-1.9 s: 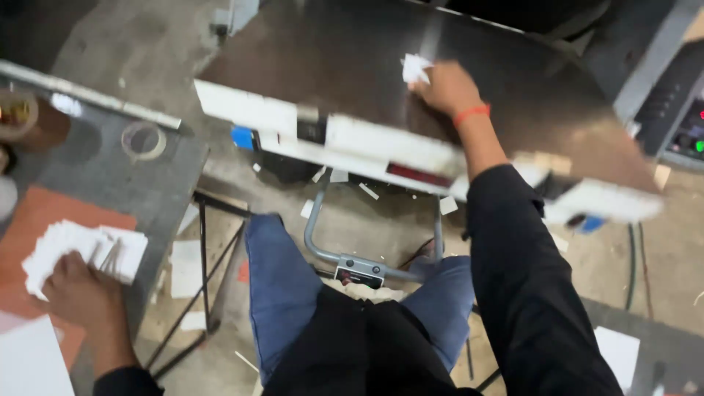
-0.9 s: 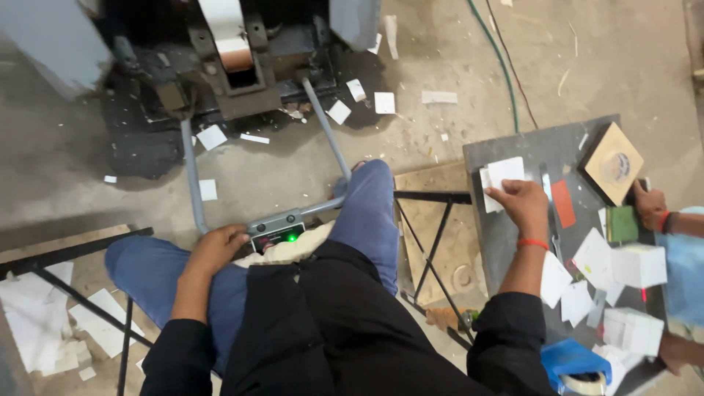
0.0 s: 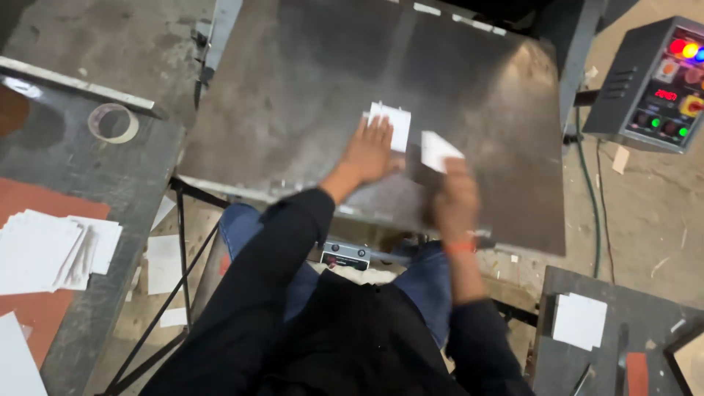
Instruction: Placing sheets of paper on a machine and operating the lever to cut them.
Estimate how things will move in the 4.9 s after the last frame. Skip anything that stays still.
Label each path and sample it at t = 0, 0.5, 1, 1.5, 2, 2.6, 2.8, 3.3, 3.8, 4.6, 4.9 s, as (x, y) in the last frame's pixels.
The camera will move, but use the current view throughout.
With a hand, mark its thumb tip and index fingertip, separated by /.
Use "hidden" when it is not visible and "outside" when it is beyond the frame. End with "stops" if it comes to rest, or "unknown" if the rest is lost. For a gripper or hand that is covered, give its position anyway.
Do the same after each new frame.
grey metal lever handle: (348, 249) (348, 249) (348, 249) (348, 249) (348, 249) (348, 249) (348, 249) (348, 249) (362, 255) (358, 260) (358, 260)
white paper card: (389, 125) (140, 214) (53, 261) (53, 261) (53, 261) (53, 261) (53, 261) hidden hidden hidden hidden
white paper card: (440, 152) (395, 109) hidden hidden hidden (392, 156) (347, 224) (50, 290) hidden hidden (45, 281)
white paper card: (581, 320) (581, 320) (581, 320) (588, 318) (594, 318) (430, 168) (391, 155) (420, 30) hidden hidden (422, 83)
white paper card: hidden hidden hidden hidden hidden (596, 332) (596, 332) (596, 332) (606, 305) (606, 312) (597, 217)
left hand: (402, 171)/(395, 138) (149, 241)/(144, 222) (138, 253)/(121, 246) (323, 241)/(322, 231) (328, 241)/(329, 237) (403, 209)/(394, 178) (345, 249)/(351, 226) (84, 293)/(60, 287) (324, 247)/(322, 234) (343, 237)/(345, 233) (427, 170)/(427, 170)
right hand: (451, 190)/(449, 165) (396, 127)/(394, 120) (518, 178)/(535, 158) (563, 320)/(582, 325) (579, 329)/(584, 325) (439, 201)/(431, 175) (397, 178)/(387, 161) (409, 69)/(419, 45) (571, 288)/(597, 291) (619, 334)/(617, 325) (599, 257)/(597, 235)

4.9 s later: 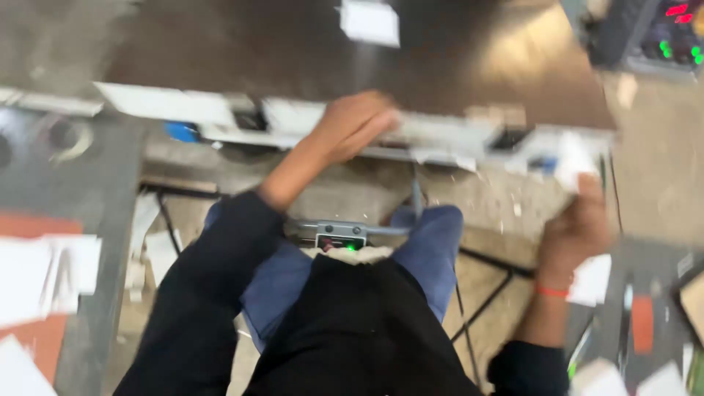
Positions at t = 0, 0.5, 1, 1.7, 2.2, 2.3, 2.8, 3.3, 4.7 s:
grey metal lever handle: (341, 229) (341, 229) (341, 229) (340, 213) (347, 212) (352, 218) (328, 230) (328, 230) (361, 219)
white paper card: (371, 22) (281, 210) (14, 250) (11, 261) (8, 268) (8, 270) (8, 270) (8, 270) hidden
white paper card: (574, 161) (345, 105) hidden hidden hidden hidden (354, 97) (79, 221) hidden
white paper card: (591, 279) (591, 279) (591, 279) (586, 251) (597, 260) (594, 263) (437, 131) (362, 45) hidden
white paper card: hidden hidden hidden hidden hidden hidden (576, 277) (576, 277) (611, 262)
left hand: (387, 126)/(389, 125) (271, 230)/(277, 210) (77, 260)/(40, 254) (305, 209)/(302, 196) (318, 209)/(320, 200) (334, 220)/(337, 211) (390, 148)/(385, 117) (92, 255)/(88, 232) (328, 216)/(331, 210)
right hand: (581, 201)/(579, 179) (360, 127)/(348, 114) unknown

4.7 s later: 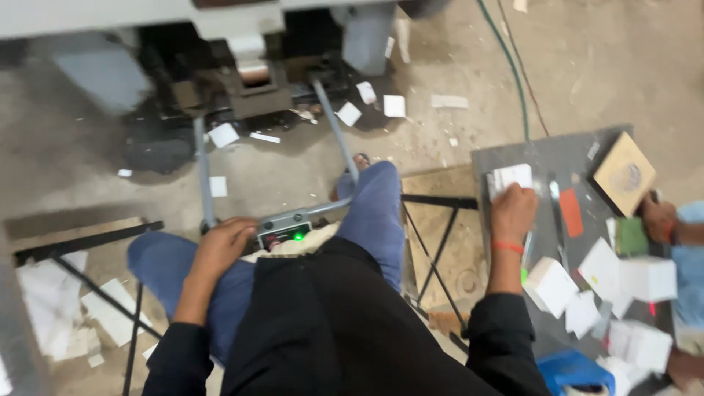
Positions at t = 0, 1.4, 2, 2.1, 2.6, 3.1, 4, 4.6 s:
white paper card: (513, 180) hidden hidden hidden hidden (241, 94) outside hidden
white paper card: hidden (527, 195) (498, 190) (504, 188) (511, 183) (357, 103) hidden hidden
white paper card: hidden hidden hidden hidden hidden (521, 201) (521, 201) (519, 173)
left hand: (250, 229)/(251, 222) outside (227, 223)/(226, 211) (231, 223)/(230, 214) (242, 220)/(241, 214) (278, 115)/(253, 85) outside (230, 225)/(229, 220)

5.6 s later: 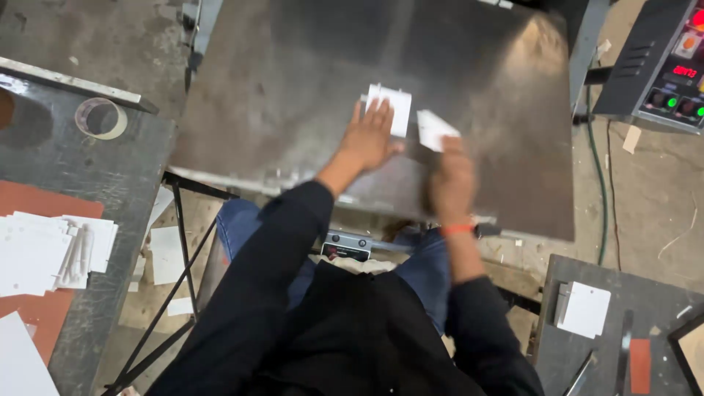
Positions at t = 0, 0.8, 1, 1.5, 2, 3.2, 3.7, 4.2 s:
grey metal lever handle: (349, 240) (349, 240) (349, 240) (361, 228) (355, 233) (359, 235) stops
white paper card: (388, 110) (42, 247) (42, 247) (42, 248) (42, 248) hidden hidden hidden
white paper card: (437, 131) hidden hidden hidden hidden (50, 244) hidden hidden
white paper card: (585, 309) (585, 309) (585, 309) (602, 298) (592, 301) (407, 30) hidden hidden
left hand: (402, 147)/(393, 104) (91, 260)/(52, 256) (170, 229)/(162, 217) (336, 228)/(335, 216) (339, 228)/(341, 225) (82, 257)/(75, 241) (258, 213)/(251, 212) (336, 235)/(337, 225)

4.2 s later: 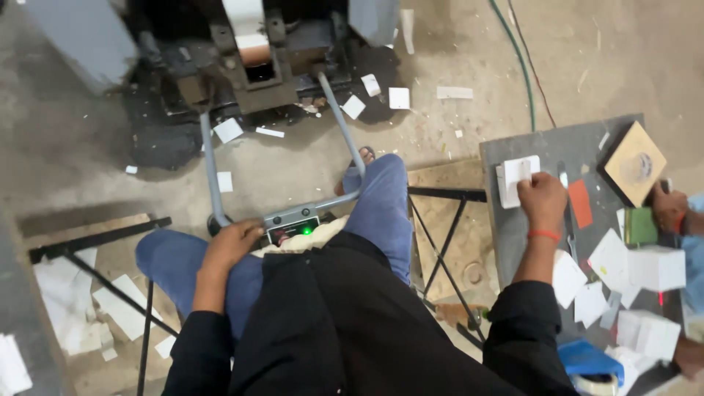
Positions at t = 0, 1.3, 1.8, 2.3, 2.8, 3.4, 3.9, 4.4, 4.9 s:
white paper card: hidden (172, 242) (233, 189) (464, 214) (580, 226) hidden hidden (581, 222) (581, 222)
white paper card: (520, 178) (227, 77) hidden hidden hidden (274, 102) (114, 253) hidden hidden
white paper card: hidden (518, 188) (518, 188) (518, 188) (518, 188) (483, 135) (241, 70) hidden hidden
white paper card: hidden hidden hidden hidden hidden (520, 208) (520, 208) (520, 208) (521, 184)
left hand: (260, 230)/(258, 219) (177, 259)/(184, 236) (232, 207)/(237, 181) (309, 209)/(309, 171) (251, 230)/(247, 202) (312, 169)/(311, 147) (119, 284)/(110, 259) unknown
right hand: (520, 183)/(525, 187) (258, 94)/(246, 84) (270, 156)/(274, 120) unknown

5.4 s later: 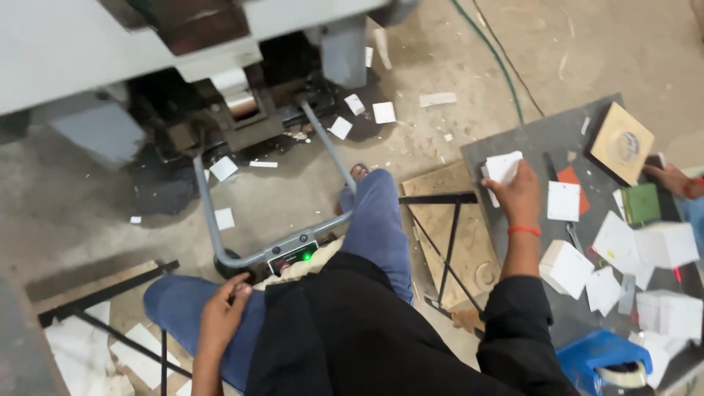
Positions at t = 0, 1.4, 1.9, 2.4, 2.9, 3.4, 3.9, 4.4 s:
grey metal lever handle: (289, 243) (289, 243) (289, 243) (288, 243) (294, 250) (290, 258) (304, 254) (274, 271)
white paper card: hidden (251, 239) outside outside hidden hidden hidden hidden
white paper card: (504, 172) (260, 155) (200, 151) (199, 149) (199, 155) (163, 126) hidden hidden
white paper card: hidden (492, 190) (492, 190) (492, 190) (492, 190) (492, 190) (518, 193) (497, 183)
left hand: (252, 289)/(248, 273) (271, 260)/(257, 227) outside (312, 254)/(307, 234) (304, 259)/(301, 247) (275, 260)/(272, 258) (306, 266)/(302, 254) (337, 219)/(318, 156)
right hand: (483, 182)/(517, 164) (303, 162)/(286, 148) (248, 162)/(227, 155) (249, 162)/(229, 153) (232, 169)/(225, 143) (193, 148)/(186, 114) (486, 170)/(506, 167) (486, 176)/(497, 172)

